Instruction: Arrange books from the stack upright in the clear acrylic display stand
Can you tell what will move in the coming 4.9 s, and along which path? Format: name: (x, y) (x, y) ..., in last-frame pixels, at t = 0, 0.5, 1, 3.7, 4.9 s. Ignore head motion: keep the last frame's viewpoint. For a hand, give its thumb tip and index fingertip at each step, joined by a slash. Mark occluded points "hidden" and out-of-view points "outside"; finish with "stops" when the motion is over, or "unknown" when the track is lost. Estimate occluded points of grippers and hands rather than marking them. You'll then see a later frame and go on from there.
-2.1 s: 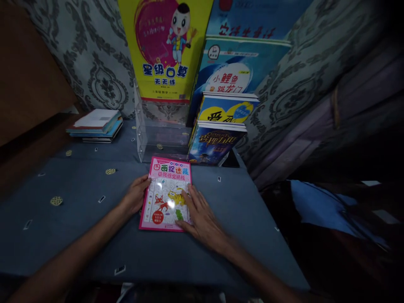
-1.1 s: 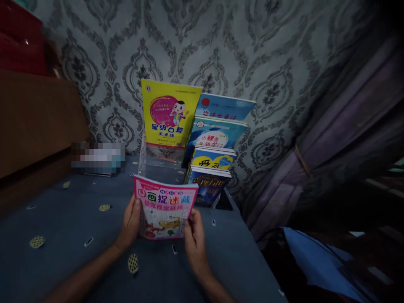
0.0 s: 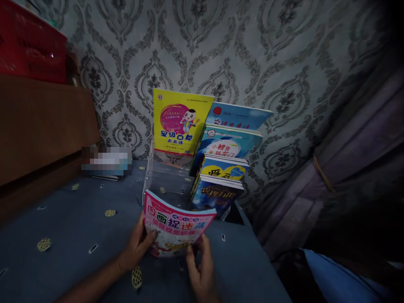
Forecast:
pink children's puzzle book: (175, 227) (175, 227) (172, 216) (174, 129) (174, 133)
left hand: (154, 228)/(152, 211) (159, 232)/(157, 215) (155, 215)/(147, 209) (161, 133)/(156, 129) (155, 135)/(152, 139)
right hand: (190, 245)/(193, 230) (189, 244)/(193, 227) (188, 239)/(187, 224) (186, 149)/(193, 128) (185, 152)/(188, 134)

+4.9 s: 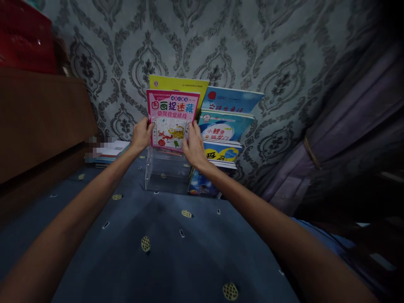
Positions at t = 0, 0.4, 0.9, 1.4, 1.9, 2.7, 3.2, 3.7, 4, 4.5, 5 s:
pink children's puzzle book: (172, 120) (171, 124) (172, 132) (172, 134) stops
thin white manual booklet: (110, 148) (110, 148) (110, 148) (110, 148) (110, 148) (111, 149) (108, 153) (110, 178) (119, 196) (118, 211) (144, 247)
left hand: (154, 123)/(151, 127) (152, 127)/(151, 131) (154, 133)/(151, 129) (152, 132)/(150, 128) (148, 143)/(149, 138) (118, 163)/(116, 155) (111, 162)/(115, 163) (120, 190)/(125, 189) (127, 189)/(126, 190) (120, 192)/(121, 183) (150, 221)/(154, 205)
right hand: (183, 138)/(185, 120) (185, 137)/(183, 123) (184, 149)/(178, 137) (184, 153)/(176, 141) (180, 164)/(172, 152) (174, 219)/(166, 214) (174, 219)/(166, 216) (174, 219)/(166, 217) (174, 219)/(166, 217) (173, 221)/(166, 217) (176, 220)/(167, 215)

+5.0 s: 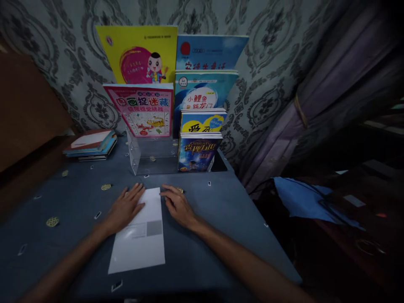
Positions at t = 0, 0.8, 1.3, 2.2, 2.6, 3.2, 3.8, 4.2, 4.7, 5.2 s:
thin white manual booklet: (139, 227) (172, 213) (172, 214) (171, 213) (173, 213) (177, 210) (174, 213) (179, 215) stops
left hand: (143, 204)/(146, 189) (165, 191)/(168, 190) (166, 191)/(167, 191) (162, 192)/(162, 192) (173, 195)/(183, 191) (178, 242)/(198, 247) (154, 191)/(162, 186) (148, 213)/(161, 209) (148, 265)/(168, 256) (189, 262)/(198, 248)
right hand: (167, 198)/(158, 195) (170, 198)/(163, 189) (171, 200)/(171, 187) (186, 190)/(180, 183) (189, 185)/(183, 179) (188, 189)/(182, 183) (188, 190)/(181, 183) (187, 192)/(181, 183) (185, 194)/(180, 186) (185, 193)/(180, 186)

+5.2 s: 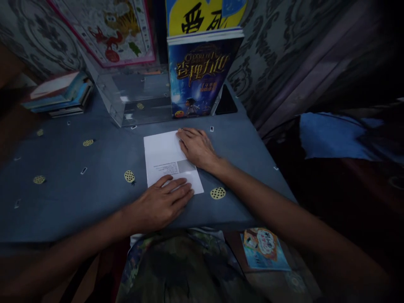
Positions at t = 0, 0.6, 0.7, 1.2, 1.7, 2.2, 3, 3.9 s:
thin white manual booklet: (170, 164) (165, 179) (162, 184) (141, 172) (139, 141) (154, 151) stops
left hand: (184, 206)/(194, 194) (184, 230)/(194, 204) (176, 227)/(191, 211) (106, 204)/(126, 187) (106, 123)/(107, 126) (125, 145)/(129, 142) (120, 147)/(129, 142) (109, 185)/(124, 176)
right hand: (181, 141)/(175, 135) (178, 153)/(172, 150) (178, 160)/(174, 155) (187, 168)/(178, 157) (169, 120)/(172, 124) (178, 134)/(179, 129) (178, 139)/(175, 138) (125, 170)/(115, 162)

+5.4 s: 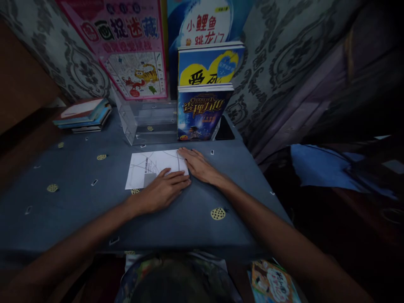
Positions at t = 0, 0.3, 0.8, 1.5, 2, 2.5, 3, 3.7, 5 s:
thin white manual booklet: (157, 168) (157, 169) (152, 171) (157, 175) (159, 169) (160, 168) (158, 170) (157, 163) (158, 146)
left hand: (182, 190)/(191, 184) (175, 195)/(188, 190) (152, 203)/(163, 192) (138, 192)/(145, 186) (154, 182)/(155, 171) (158, 167)/(156, 155) (146, 158)/(145, 149) (136, 150)/(141, 145) (130, 149)/(137, 155)
right hand: (185, 161)/(175, 152) (185, 161)/(175, 153) (182, 172)/(178, 163) (173, 204)/(170, 194) (165, 173)/(165, 161) (174, 161)/(175, 150) (171, 171)/(173, 158) (175, 156)/(170, 154) (178, 159)/(170, 158)

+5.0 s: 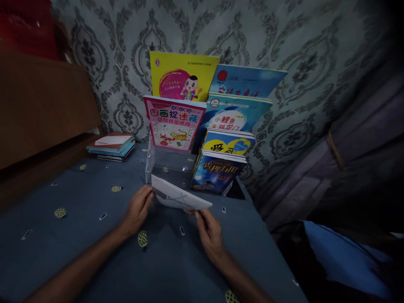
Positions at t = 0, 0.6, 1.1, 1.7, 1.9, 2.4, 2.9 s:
thin white manual booklet: (179, 195) (173, 180) (174, 143) (175, 110) (173, 114) (175, 125) (176, 129)
left hand: (153, 193)/(156, 199) (153, 182)/(155, 187) (150, 145)/(155, 148) (153, 116)/(155, 123) (153, 120)/(156, 126) (154, 127)/(158, 128) (154, 131)/(156, 134)
right hand: (195, 213)/(187, 210) (190, 189)/(186, 192) (192, 152)/(189, 153) (195, 123)/(192, 127) (193, 127)/(189, 130) (194, 123)/(192, 126) (196, 127)/(194, 129)

